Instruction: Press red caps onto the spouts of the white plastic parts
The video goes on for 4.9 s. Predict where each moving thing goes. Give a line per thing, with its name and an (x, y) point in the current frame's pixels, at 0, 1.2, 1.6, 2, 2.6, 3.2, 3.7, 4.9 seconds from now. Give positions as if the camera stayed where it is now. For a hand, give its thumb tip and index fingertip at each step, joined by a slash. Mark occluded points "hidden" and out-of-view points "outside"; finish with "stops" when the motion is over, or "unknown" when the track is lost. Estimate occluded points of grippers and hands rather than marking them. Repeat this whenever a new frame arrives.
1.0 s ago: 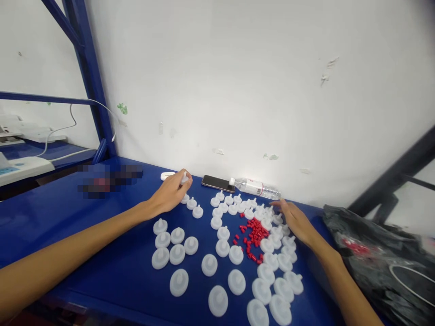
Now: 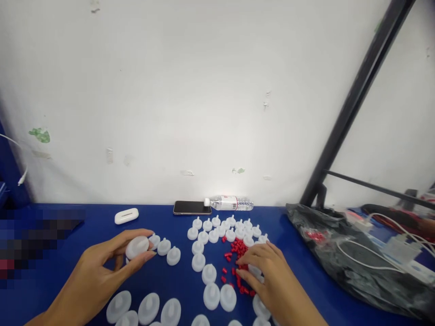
white plastic spouted disc: hidden (135, 249) (138, 255) (141, 260) (136, 266) (127, 241) (123, 231) (124, 244)
small red cap: hidden (161, 248) (156, 257) (156, 259) (145, 254) (134, 248) (131, 236) hidden
right hand: (241, 269)/(235, 268) (167, 247)/(162, 251) (162, 261)/(152, 252) (164, 261)/(154, 253) (154, 268)/(144, 278) (187, 222)/(178, 232) (197, 215)/(189, 226) (234, 259)/(226, 262)

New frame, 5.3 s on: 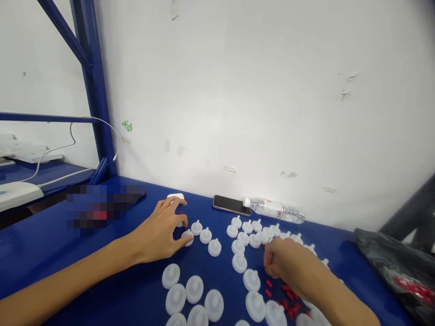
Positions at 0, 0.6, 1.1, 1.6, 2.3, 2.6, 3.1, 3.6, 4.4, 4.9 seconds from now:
white plastic spouted disc: (187, 238) (190, 231) (202, 237) (205, 241) (203, 239) (192, 222) (184, 234) (178, 235) hidden hidden
white plastic spouted disc: (196, 228) (196, 228) (196, 228) (196, 228) (196, 228) (196, 228) (196, 228) (196, 228) (196, 239) (200, 234)
small red cap: hidden (259, 249) (219, 239) (215, 242) (203, 247) (193, 225) hidden hidden hidden hidden
small red cap: hidden hidden hidden hidden hidden hidden hidden hidden (246, 236) (223, 253)
left hand: (191, 235)/(185, 232) (190, 235)/(190, 228) (198, 241)/(209, 228) (204, 250)/(214, 230) (208, 250)/(215, 233) (200, 224)/(201, 217) (196, 227)/(195, 237) (184, 229)/(194, 229) (193, 234)/(195, 235) (197, 242)/(205, 230)
right hand: (279, 271)/(270, 273) (267, 249)/(258, 250) (226, 240)/(222, 240) (219, 245)/(215, 244) (211, 256)/(202, 245) (225, 239)/(218, 231) (240, 235)/(232, 232) (279, 262)/(272, 265) (252, 237)/(243, 234) (226, 254)/(223, 255)

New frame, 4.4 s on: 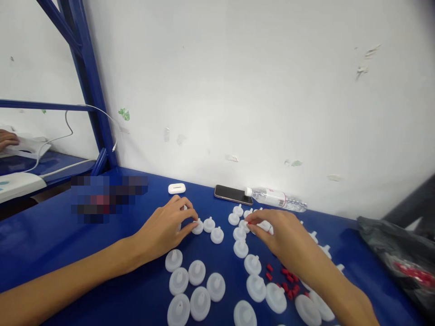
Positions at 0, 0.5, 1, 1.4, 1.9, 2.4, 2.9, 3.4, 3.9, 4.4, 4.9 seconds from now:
white plastic spouted disc: hidden hidden hidden (178, 227) (178, 227) (178, 227) (178, 227) (178, 227) (178, 227) (186, 222) hidden
white plastic spouted disc: (197, 226) (201, 222) (207, 229) (208, 226) (208, 228) (196, 200) (191, 194) (192, 198) (193, 208) (197, 216) (190, 224)
small red cap: (247, 224) (223, 239) (214, 231) (204, 238) (200, 225) (197, 215) (190, 206) (192, 211) (194, 217) (197, 222) hidden
left hand: (194, 222)/(196, 223) (197, 229)/(205, 218) (204, 237)/(215, 224) (205, 235)/(224, 220) (213, 246)/(223, 226) (198, 219)/(207, 207) (194, 208)/(200, 203) (194, 214)/(199, 201) (196, 219)/(201, 207) (200, 225)/(204, 212) (201, 225)/(206, 225)
right hand: (253, 224)/(244, 221) (226, 241)/(223, 241) (219, 235)/(215, 236) (212, 241)/(209, 241) (215, 238)/(205, 243) (231, 226)/(217, 217) (240, 218)/(227, 213) (236, 221)/(223, 217) (233, 225)/(220, 222) (234, 226)/(227, 226) (281, 243)/(274, 248)

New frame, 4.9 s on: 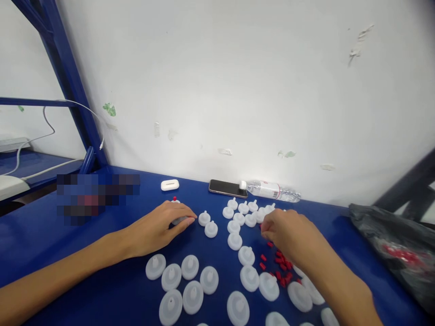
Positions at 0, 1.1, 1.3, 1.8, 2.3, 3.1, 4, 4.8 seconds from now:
white plastic spouted disc: (204, 218) (204, 218) (204, 218) (203, 222) (195, 230) (196, 229) (198, 227) (194, 220)
small red cap: hidden (254, 249) (254, 249) (247, 237) (239, 225) (202, 233) (206, 224) (194, 228)
left hand: (193, 221)/(199, 220) (191, 221)/(198, 218) (190, 219)/(199, 214) (190, 228)/(210, 219) (192, 238)/(200, 229) (194, 236)/(206, 223) (201, 238)/(209, 221) (198, 233)/(207, 215)
right hand: (274, 233)/(267, 238) (264, 252)/(261, 254) (265, 252)/(261, 253) (262, 246)/(257, 250) (244, 225)/(238, 228) (206, 233)/(203, 238) (215, 226)/(207, 230) (220, 222)/(210, 219)

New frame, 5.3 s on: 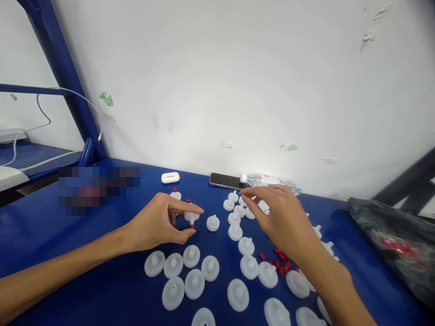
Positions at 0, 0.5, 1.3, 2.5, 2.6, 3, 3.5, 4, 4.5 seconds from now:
white plastic spouted disc: (213, 223) (213, 223) (213, 223) (213, 223) (215, 228) (215, 234) (216, 211) (203, 216) (199, 224)
left hand: (194, 229)/(202, 213) (199, 228)/(206, 222) (200, 231)/(215, 221) (199, 235)/(215, 220) (199, 235)/(215, 221) (199, 234)/(212, 221) (196, 214)/(208, 205) (207, 235)/(213, 217) (205, 243)/(215, 229)
right hand: (246, 199)/(240, 196) (226, 219)/(215, 218) (268, 256)/(265, 260) (220, 220)/(212, 221) (220, 222)/(212, 223) (219, 227)/(212, 230) (223, 214)/(215, 213) (209, 227)/(199, 229) (208, 233)/(197, 237)

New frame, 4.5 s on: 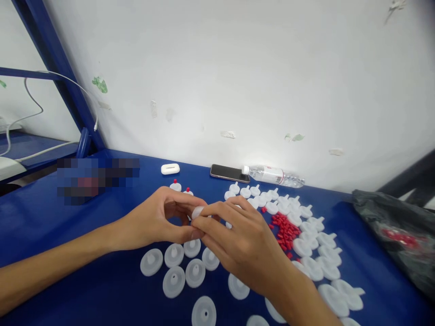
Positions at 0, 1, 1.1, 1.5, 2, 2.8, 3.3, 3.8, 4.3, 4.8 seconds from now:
white plastic spouted disc: (198, 215) (208, 213) (210, 220) (209, 224) stops
white plastic spouted disc: (192, 247) (192, 247) (192, 247) (193, 245) (194, 226) (186, 217) (185, 225) (196, 212) (196, 216) (193, 213)
left hand: (205, 234)/(216, 220) (201, 202)/(204, 205) (199, 202)/(201, 206) (204, 245)/(202, 240) (201, 215)/(197, 222) (203, 226)/(194, 220) (208, 245)/(188, 227) (210, 221)/(209, 212) (206, 229)/(215, 214) (204, 222)/(212, 215)
right hand: (208, 224)/(197, 228) (213, 213)/(210, 213) (212, 215)/(212, 217) (231, 203)/(228, 207) (273, 224)/(268, 223) (252, 196)/(246, 193) (202, 228)/(195, 229) (203, 222)/(195, 222) (202, 223)/(194, 225) (206, 220)/(194, 217)

